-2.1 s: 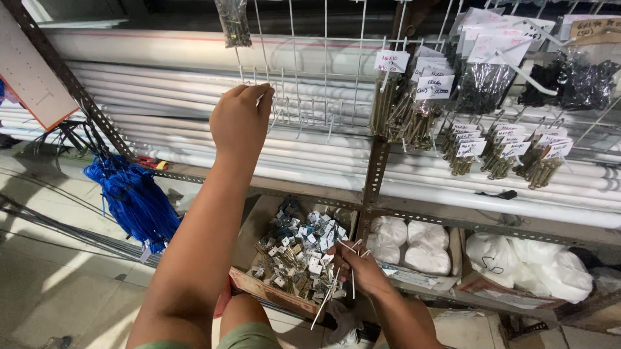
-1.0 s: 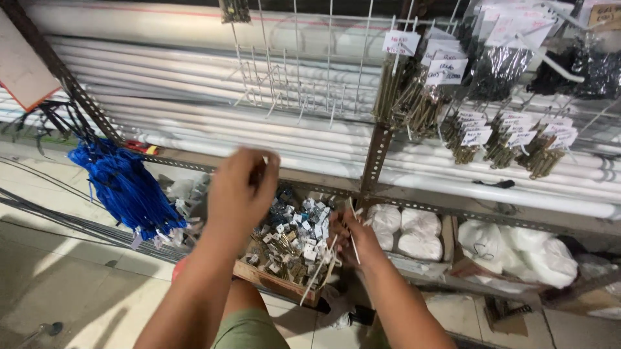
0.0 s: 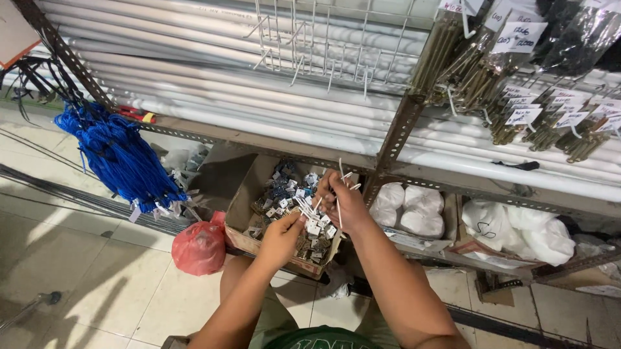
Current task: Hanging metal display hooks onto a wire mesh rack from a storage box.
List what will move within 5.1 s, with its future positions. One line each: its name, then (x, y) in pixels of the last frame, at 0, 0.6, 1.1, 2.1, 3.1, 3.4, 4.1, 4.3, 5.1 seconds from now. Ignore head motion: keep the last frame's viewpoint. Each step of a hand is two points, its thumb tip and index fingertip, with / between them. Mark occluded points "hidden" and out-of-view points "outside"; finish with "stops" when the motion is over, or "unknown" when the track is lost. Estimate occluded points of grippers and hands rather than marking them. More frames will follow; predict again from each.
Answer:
bunch of white metal hooks: (335, 196) (352, 189) (359, 241) (357, 273) (358, 273) (359, 273) (358, 273) (359, 274) (349, 258)
white metal display hook: (307, 207) (314, 219) (295, 154) hidden hidden hidden hidden (334, 28) (290, 35)
left hand: (302, 222)/(309, 224) (305, 230)/(312, 228) (292, 172)/(293, 165) (294, 46)/(309, 40) (306, 31)/(319, 19) (307, 39)/(324, 43) (300, 76)/(317, 65) (307, 56)/(336, 36) (307, 218)/(302, 210)
right hand: (335, 172)/(325, 184) (349, 166)/(342, 177) (367, 220)/(362, 230) (355, 261)/(351, 272) (354, 264)/(351, 275) (354, 264)/(351, 275) (355, 264)/(352, 275) (354, 265)/(352, 276) (348, 248)/(345, 256)

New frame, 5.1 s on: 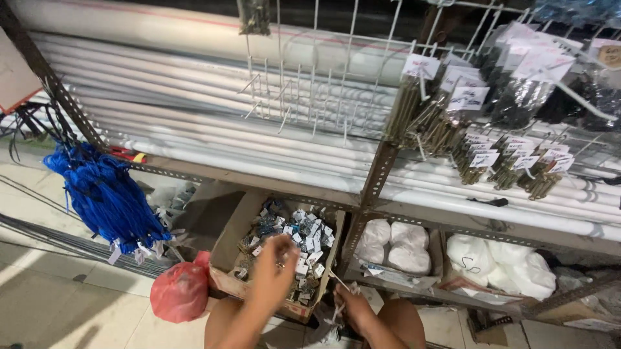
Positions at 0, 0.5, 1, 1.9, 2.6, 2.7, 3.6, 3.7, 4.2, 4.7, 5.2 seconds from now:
bunch of white metal hooks: (340, 296) (301, 278) (276, 249) (283, 241) (277, 244) (277, 236) (310, 163) (310, 172) (238, 234) (260, 295) (259, 296)
white metal display hook: hidden hidden hidden hidden (318, 231) (326, 228) (366, 188) (363, 193) (356, 158) (357, 90) (356, 97)
left hand: (297, 253)/(291, 246) (298, 295)/(301, 298) (271, 253)/(262, 262) (267, 238)/(276, 240) (306, 237)/(279, 249) (309, 227)/(280, 242) (350, 153)/(319, 183) (351, 164)/(319, 191) (283, 214)/(258, 244) (269, 296)/(265, 295) (264, 303)/(255, 303)
right hand: (338, 284)/(335, 294) (305, 257)/(297, 258) (301, 253)/(302, 249) (299, 249)/(299, 241) (316, 215)/(306, 224) (321, 210)/(308, 219) (376, 204)/(373, 199) (367, 215)/(376, 195) (352, 159)/(350, 155) (360, 90)/(365, 83) (358, 100)/(360, 92)

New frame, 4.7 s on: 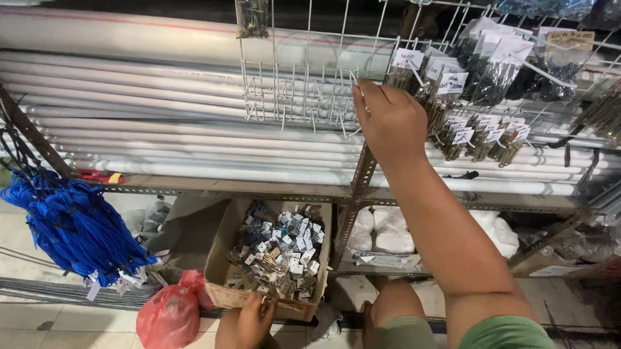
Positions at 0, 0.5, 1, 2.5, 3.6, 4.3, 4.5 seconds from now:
bunch of white metal hooks: (265, 302) (266, 302) (266, 305) (270, 306) (261, 248) (273, 211) (267, 212)
white metal display hook: (357, 89) (353, 97) (350, 103) (347, 97) stops
white metal display hook: (414, 72) (414, 72) (414, 72) (415, 52) (336, 240) (296, 231) (311, 255)
labelled packet of long bolts: (401, 74) (401, 74) (401, 74) (400, 86) (312, 248) (285, 228) hidden
left hand: (275, 301)/(270, 301) (273, 309)/(263, 310) (273, 306)/(267, 310) (270, 305)/(256, 322) (278, 259)/(273, 238) (279, 219)/(264, 218) (270, 220)/(258, 221)
right hand: (357, 89)/(361, 82) (352, 98)/(353, 92) (351, 105)/(352, 93) (424, 56)/(424, 56) (357, 231)/(353, 232) (301, 219)/(297, 223) (310, 239)/(308, 241)

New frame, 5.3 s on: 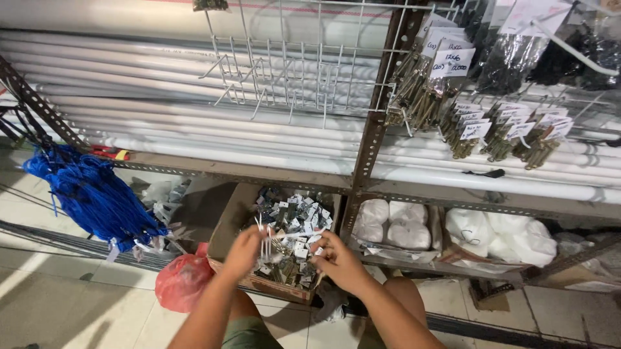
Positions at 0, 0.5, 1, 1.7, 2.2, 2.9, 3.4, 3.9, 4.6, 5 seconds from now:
bunch of white metal hooks: (265, 242) (267, 293) (266, 303) (267, 305) (284, 268) (270, 279) (267, 295) stops
white metal display hook: (299, 236) (361, 196) (353, 94) (349, 103) (342, 97) stops
white metal display hook: hidden hidden hidden hidden (290, 272) (355, 91) (365, 127) (359, 130) stops
left hand: (262, 230)/(274, 234) (259, 267)/(279, 261) (253, 277)/(276, 279) (255, 276)/(277, 280) (273, 255)/(285, 245) (267, 276)/(281, 272) (262, 286)/(272, 281) stops
right hand: (316, 261)/(314, 232) (351, 201)/(364, 190) (368, 100)/(357, 87) (358, 105)/(356, 93) (288, 283)/(280, 255) (355, 99)/(349, 81) (366, 134)/(358, 130) (368, 146)/(352, 132) (406, 131)/(408, 139) (404, 125)/(407, 134)

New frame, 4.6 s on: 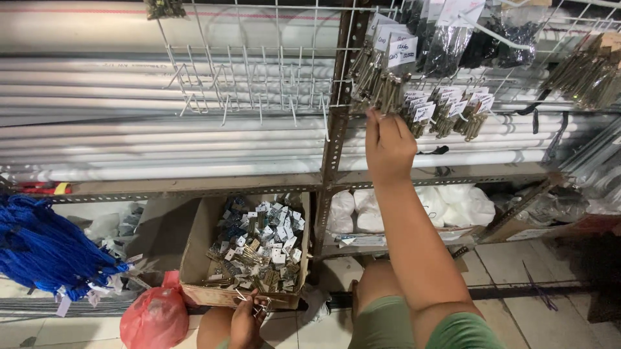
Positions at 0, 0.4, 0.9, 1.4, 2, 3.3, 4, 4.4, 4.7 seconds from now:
bunch of white metal hooks: (254, 303) (255, 306) (252, 300) (268, 244) (257, 242) (241, 291) (264, 244) (263, 243) (246, 239)
white metal display hook: (375, 111) (374, 110) (345, 169) (301, 248) (305, 260) (339, 212) (276, 243) (272, 241) hidden
left hand: (247, 296)/(256, 290) (249, 297)/(257, 290) (252, 288)/(257, 291) (284, 247)/(277, 234) (260, 246)/(253, 237) (229, 285)/(237, 281) (273, 245)/(259, 242) (269, 240)/(254, 250) (255, 244)/(235, 254)
right hand: (371, 114)/(374, 122) (369, 109)/(372, 117) (365, 177)/(362, 176) (305, 236)/(300, 237) (304, 259)/(304, 258) (359, 203)/(355, 207) (277, 234)/(276, 238) (276, 238)/(271, 238) (306, 219)/(308, 214)

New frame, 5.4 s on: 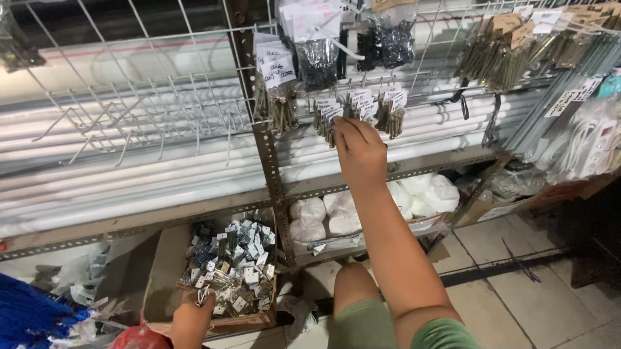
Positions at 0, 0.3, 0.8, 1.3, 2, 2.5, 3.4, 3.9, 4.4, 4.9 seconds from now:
bunch of white metal hooks: (203, 295) (199, 300) (195, 289) (214, 263) (200, 253) (193, 247) (179, 250) (226, 322) (227, 331) (226, 337)
white hook with small screw packets: (329, 120) (332, 111) (304, 219) (238, 257) (247, 274) hidden hidden hidden hidden hidden
white hook with small screw packets: (363, 107) (363, 107) (363, 107) (363, 107) (363, 107) (363, 107) (363, 107) (363, 114) (364, 104) (357, 157)
left hand: (212, 295)/(198, 300) (209, 297)/(196, 300) (187, 296)/(190, 287) (220, 269)/(214, 251) (207, 269)/(197, 270) (195, 259)/(179, 265) (184, 264)/(169, 268) (223, 309)/(231, 316) (223, 319)/(236, 323) (221, 334)/(229, 332)
right hand: (339, 128)/(337, 121) (340, 116)/(342, 113) (318, 205)/(315, 199) (246, 252)/(243, 245) (261, 259)/(261, 260) (277, 260)/(277, 261) (302, 241)/(300, 238) (373, 120)/(375, 113) (377, 101)/(375, 98) (377, 146)/(379, 147)

